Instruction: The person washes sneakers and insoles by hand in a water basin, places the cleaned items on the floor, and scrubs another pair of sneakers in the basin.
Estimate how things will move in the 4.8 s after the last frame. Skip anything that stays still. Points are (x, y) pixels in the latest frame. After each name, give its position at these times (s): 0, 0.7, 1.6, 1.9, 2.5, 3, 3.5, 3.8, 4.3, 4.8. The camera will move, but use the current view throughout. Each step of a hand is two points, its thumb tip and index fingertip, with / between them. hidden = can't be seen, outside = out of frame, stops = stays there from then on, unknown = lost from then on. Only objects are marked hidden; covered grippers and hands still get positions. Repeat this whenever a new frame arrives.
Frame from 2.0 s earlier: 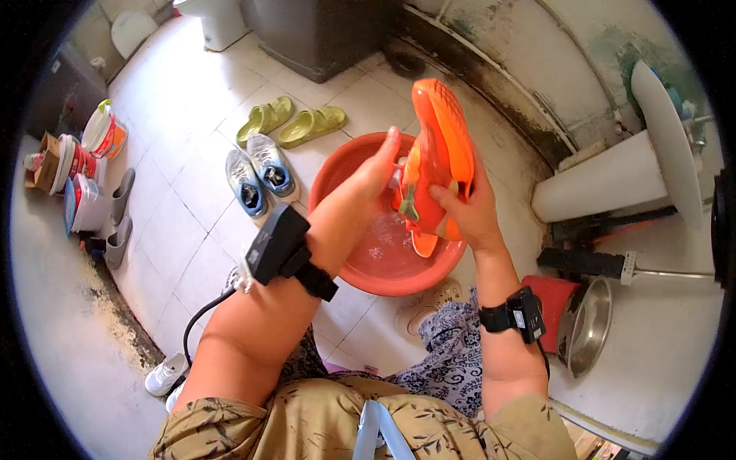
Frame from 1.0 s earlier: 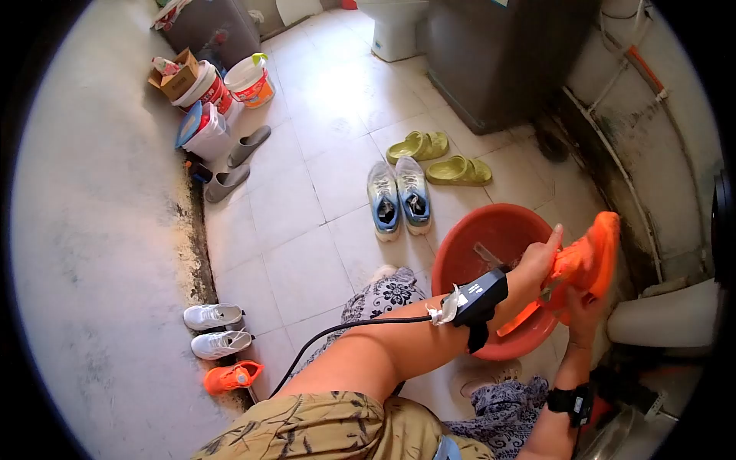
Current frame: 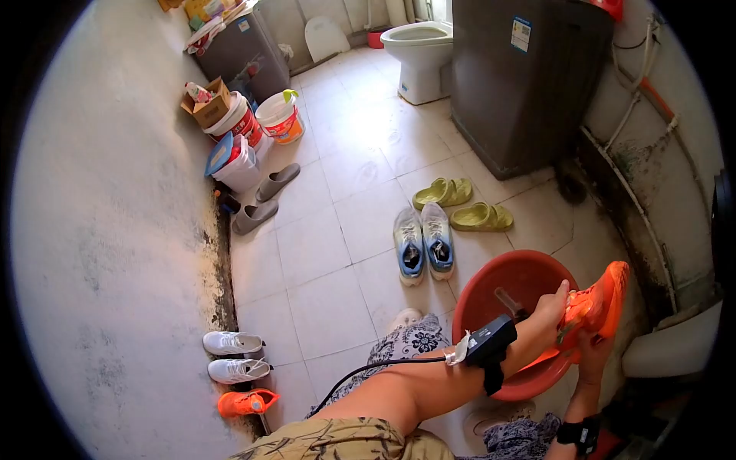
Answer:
orange sneaker: (595, 308) (589, 309) (596, 307) (597, 310) (594, 298) (602, 297) (584, 303) (587, 301) (600, 290) (595, 294)
left hand: (564, 279)/(574, 294) (559, 285)/(569, 293) (550, 270)/(561, 297) (575, 310)/(569, 322) (580, 284)/(584, 291) (574, 289)/(579, 294) (572, 339)/(568, 348) (584, 338)/(580, 345) (574, 280)/(580, 299) (587, 270)/(599, 267)
right hand: (581, 328)/(599, 305) (576, 328)/(618, 289) (590, 307)/(609, 290) (605, 301)/(608, 290) (603, 299)/(615, 295) (619, 302)/(628, 285) (604, 308)/(606, 286) (605, 308)/(613, 284) (602, 300)/(626, 289) (618, 300)/(598, 285)

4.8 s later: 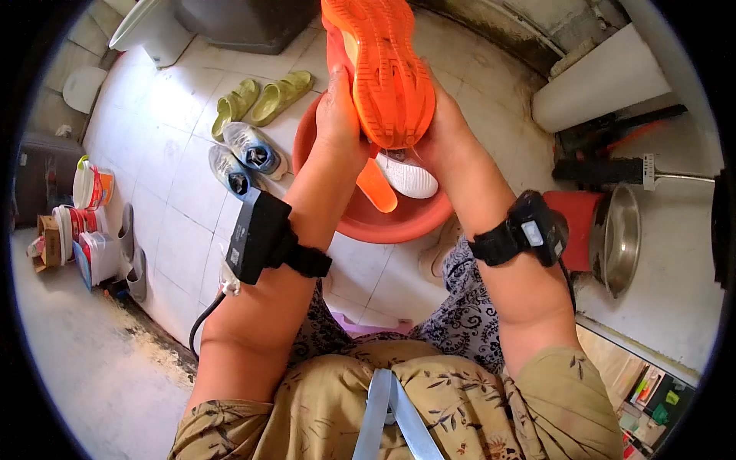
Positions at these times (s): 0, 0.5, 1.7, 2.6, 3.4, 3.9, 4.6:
orange sneaker: (379, 67) (359, 70) (405, 90) (429, 81) (421, 74) (339, 76) (330, 81)
left hand: (338, 52)/(363, 37) (329, 53)/(353, 38) (350, 56)/(386, 60) (362, 64)/(411, 56) (401, 66)/(363, 62) (344, 68)/(330, 55) (317, 74)/(327, 68)
right hand: (418, 49)/(373, 54) (406, 61)/(364, 68) (434, 38)/(387, 35) (419, 33)/(372, 32) (456, 54)/(418, 45) (369, 102)/(363, 105) (371, 111)/(393, 124)

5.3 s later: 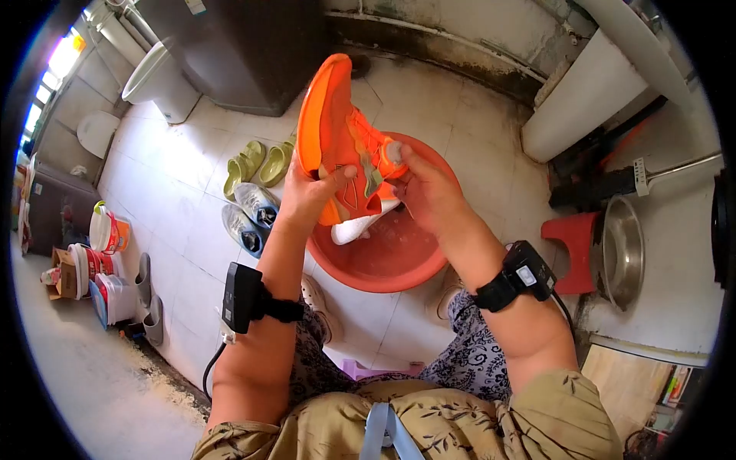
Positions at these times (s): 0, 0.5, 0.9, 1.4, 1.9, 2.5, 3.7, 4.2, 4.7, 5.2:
orange sneaker: (343, 140) (395, 135) (395, 133) (365, 146) (370, 151) (379, 151) (270, 145) (174, 353) (287, 454) (315, 457)
left hand: (351, 162)/(341, 138) (405, 190)/(357, 119) (407, 204)/(346, 111) (366, 185)/(319, 99) (370, 187)/(334, 106) (382, 193)/(348, 112) (273, 187)/(215, 152) (172, 389)/(148, 379) (292, 456)/outside outside
right hand: (405, 145)/(380, 142) (436, 129)/(399, 125) (435, 119)/(410, 122) (402, 136)/(375, 141) (398, 141)/(379, 138) (406, 150)/(384, 148) (413, 171)/(408, 171) (391, 201)/(387, 199) (355, 226)/(354, 223) (360, 218)/(359, 214)

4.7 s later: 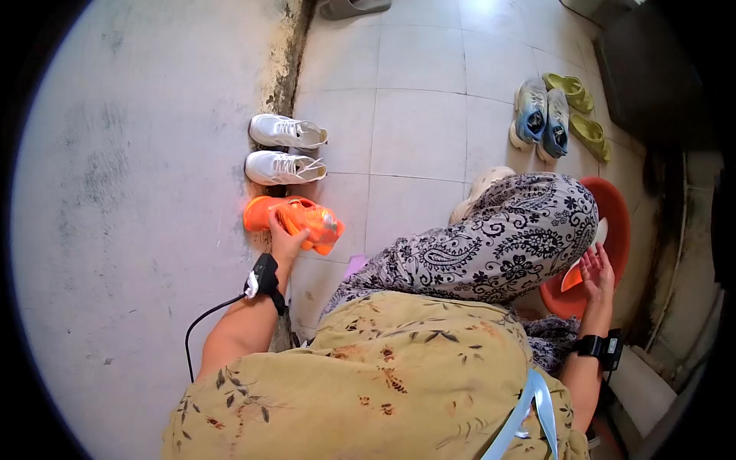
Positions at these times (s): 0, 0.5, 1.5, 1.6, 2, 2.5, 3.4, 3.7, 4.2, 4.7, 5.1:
orange sneaker: (296, 222) (299, 252) (290, 244) (291, 244) (293, 241) (293, 241) hidden hidden hidden hidden hidden
orange and white insole: (573, 277) (573, 277) (573, 277) (573, 277) (573, 277) (573, 277) (573, 277) (587, 276) (609, 273) (636, 276) (650, 276)
orange and white insole: (599, 233) (599, 233) (599, 233) (599, 233) (599, 233) (599, 233) (608, 254) (612, 257) (617, 274) (618, 257) (638, 276)
left hand: (304, 233)/(275, 208) (290, 259)/(271, 236) (269, 256)/(262, 251) (266, 255)/(261, 250) (272, 260)/(270, 254) (332, 187)/(337, 190) (655, 230)/(652, 232) (653, 249)/(647, 253) (632, 236)/(626, 230) (610, 252)/(606, 244) (623, 247)/(633, 250)
right hand: (603, 245)/(597, 239) (602, 244)/(596, 238) (603, 232)/(594, 222) (602, 232)/(592, 222) (601, 239)/(594, 231) (602, 260)/(600, 257) (582, 239)/(595, 261) (582, 255)/(593, 258) (600, 271)/(598, 269) (621, 276)/(627, 270) (619, 268)/(631, 262)

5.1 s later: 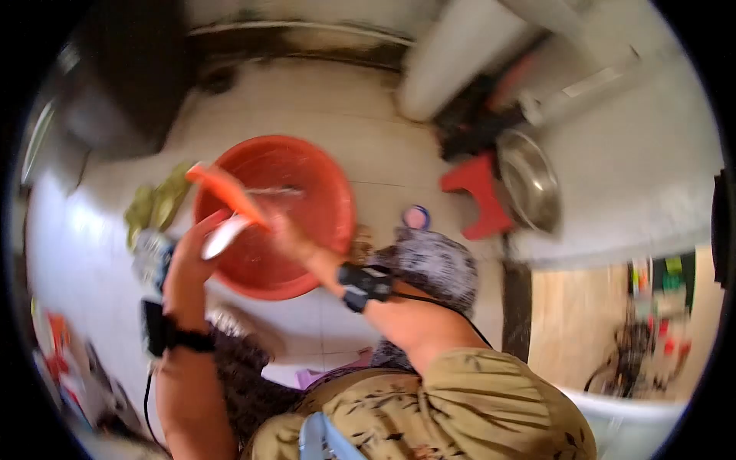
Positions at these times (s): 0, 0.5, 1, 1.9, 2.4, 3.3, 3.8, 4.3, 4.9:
orange and white insole: (228, 193) (221, 203) (225, 208) (194, 209) (189, 237) (202, 235) (201, 254) (205, 252) (258, 221)
orange and white insole: (227, 235) (213, 234) (199, 219) (194, 241) (190, 242) (203, 239) (201, 257) (206, 255) (256, 226)
left hand: (209, 254)/(210, 226) (178, 221)/(192, 210) (171, 214)/(182, 206) (165, 207)/(179, 200) (155, 205)/(166, 200) (189, 210)/(193, 205) (159, 213)/(168, 216) (171, 206)/(174, 205) (159, 216)/(163, 214)
right hand: (242, 230)/(232, 207) (240, 234)/(232, 212) (230, 245)/(223, 208) (225, 257)/(221, 233) (224, 246)/(222, 246) (221, 253)/(218, 245) (223, 270)/(214, 257) (234, 266)/(226, 254) (273, 237)/(264, 217)

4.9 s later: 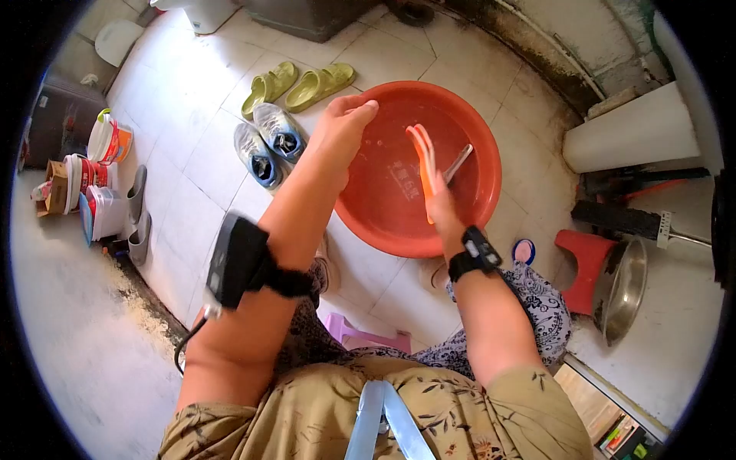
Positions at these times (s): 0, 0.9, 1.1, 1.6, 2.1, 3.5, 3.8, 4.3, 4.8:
orange and white insole: (428, 170) (409, 163) (415, 149) (411, 131) (439, 117) (403, 247) (455, 203) (417, 270) (434, 240)
orange and white insole: (422, 172) (412, 160) (419, 146) (415, 127) (423, 129) (398, 249) (439, 208) (410, 274) (428, 243)
left hand: (373, 99)/(364, 99) (379, 124)/(379, 126) (389, 119)/(394, 125) (379, 100)/(382, 95) (353, 72)/(390, 84) (342, 81)/(337, 83) (338, 91)/(340, 91) (348, 96)/(348, 94) (374, 128)/(375, 114)
right hand: (426, 192)/(429, 168) (408, 184)/(424, 152) (418, 185)/(432, 141) (445, 183)/(430, 134) (454, 142)/(435, 114) (411, 274)/(415, 263) (439, 220)/(440, 203) (406, 283)/(420, 265) (424, 263)/(432, 244)

